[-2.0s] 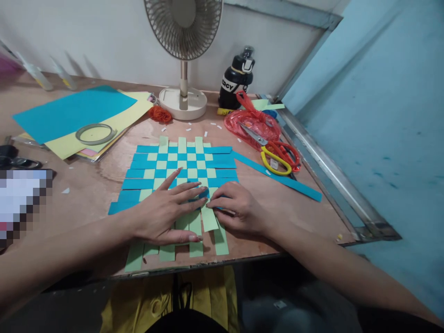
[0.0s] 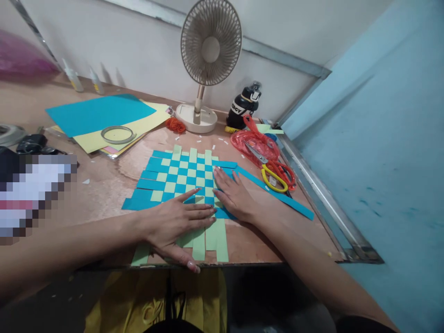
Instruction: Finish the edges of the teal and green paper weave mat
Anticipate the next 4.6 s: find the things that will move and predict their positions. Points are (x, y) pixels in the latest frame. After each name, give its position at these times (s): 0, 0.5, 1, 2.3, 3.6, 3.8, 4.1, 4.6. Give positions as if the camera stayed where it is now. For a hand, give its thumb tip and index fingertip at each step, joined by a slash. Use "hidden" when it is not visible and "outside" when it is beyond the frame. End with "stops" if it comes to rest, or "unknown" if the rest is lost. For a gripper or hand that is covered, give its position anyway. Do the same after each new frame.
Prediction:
thin double-sided tape roll: (118, 134) (118, 134) (118, 134) (118, 134) (186, 152) (184, 160) (187, 164) (189, 167)
left hand: (196, 274)/(222, 222) (182, 189)/(188, 166) (159, 214)/(176, 180) (163, 218)/(177, 182) (186, 172)/(179, 171) (185, 179)/(180, 180) (190, 184)/(184, 186) (193, 190)/(188, 189)
right hand: (213, 192)/(211, 172) (207, 197)/(208, 174) (198, 211)/(193, 185) (199, 213)/(191, 188) (214, 166)/(208, 153) (214, 163)/(209, 159) (208, 175)/(208, 164) (205, 185)/(219, 144)

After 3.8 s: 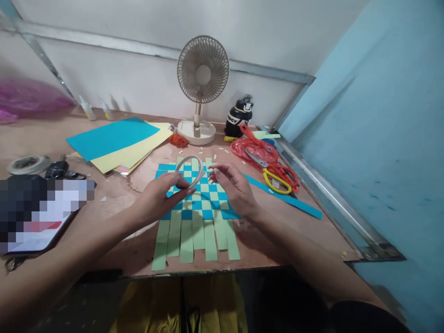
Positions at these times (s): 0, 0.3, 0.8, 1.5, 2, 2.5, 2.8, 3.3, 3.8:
thin double-sided tape roll: (189, 172) (191, 175) (194, 177) (196, 179) (210, 173) (209, 166) (202, 171) (197, 178) (199, 176)
left hand: (191, 189)/(187, 190) (196, 193)/(191, 195) (199, 198)/(194, 198) (203, 201)/(201, 200) (192, 195)/(197, 184) (189, 166)/(194, 163) (188, 169)/(191, 183) (194, 182)/(194, 190) (199, 188)/(197, 193)
right hand: (216, 172)/(211, 168) (211, 183)/(211, 173) (209, 192)/(218, 155) (205, 195)/(196, 181) (215, 178)/(206, 165) (219, 174)/(208, 157) (210, 182)/(200, 160) (207, 185)/(194, 166) (211, 182)/(198, 163)

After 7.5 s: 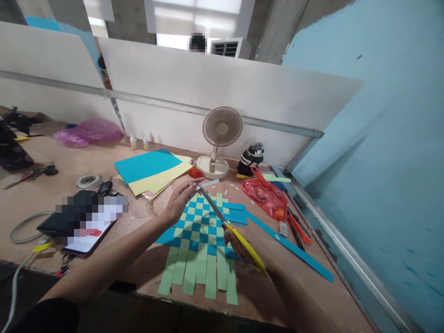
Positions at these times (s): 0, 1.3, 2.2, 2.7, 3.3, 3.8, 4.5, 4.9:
thin double-sided tape roll: (189, 192) (168, 177) (154, 178) stops
yellow-handled scissors: (230, 225) (249, 217) (258, 216) stops
small piece of white tape: (197, 184) (174, 160) (176, 170) (209, 209) (199, 220) (204, 212) (205, 213) (205, 215)
left hand: (195, 185)/(200, 190) (176, 173)/(181, 179) (174, 166)/(186, 174) (182, 197)/(210, 211) (182, 202)/(211, 221) (199, 224)/(206, 210) (196, 228)/(209, 212) (195, 228)/(209, 211)
right hand: (223, 227)/(228, 245) (242, 225)/(242, 224) (259, 209)/(262, 207) (215, 216)/(210, 206) (206, 224)/(203, 208) (211, 220)/(207, 215) (209, 221)/(205, 217) (207, 222)/(205, 218)

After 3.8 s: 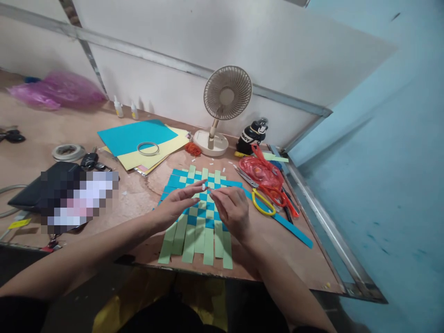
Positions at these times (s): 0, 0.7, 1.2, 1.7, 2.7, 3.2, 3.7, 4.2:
left hand: (201, 201)/(208, 187) (197, 205)/(213, 189) (195, 205)/(213, 189) (191, 206)/(216, 193) (191, 199)/(213, 187) (192, 200)/(213, 190) (198, 206)/(208, 194) (199, 206)/(208, 195)
right hand: (213, 197)/(209, 192) (211, 198)/(207, 194) (209, 199)/(206, 194) (212, 193)/(209, 206) (213, 192)/(210, 193) (211, 193)/(208, 194) (211, 199)/(206, 193) (208, 200)/(203, 195)

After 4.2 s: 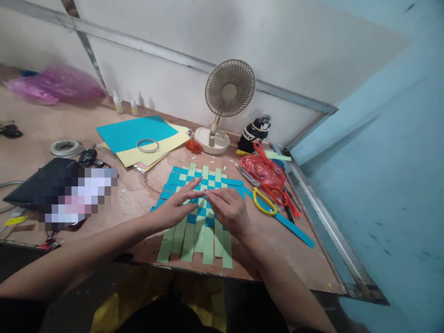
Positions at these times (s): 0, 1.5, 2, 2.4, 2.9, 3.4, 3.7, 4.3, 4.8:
left hand: (199, 205)/(209, 193) (198, 204)/(209, 198) (202, 204)/(209, 201) stops

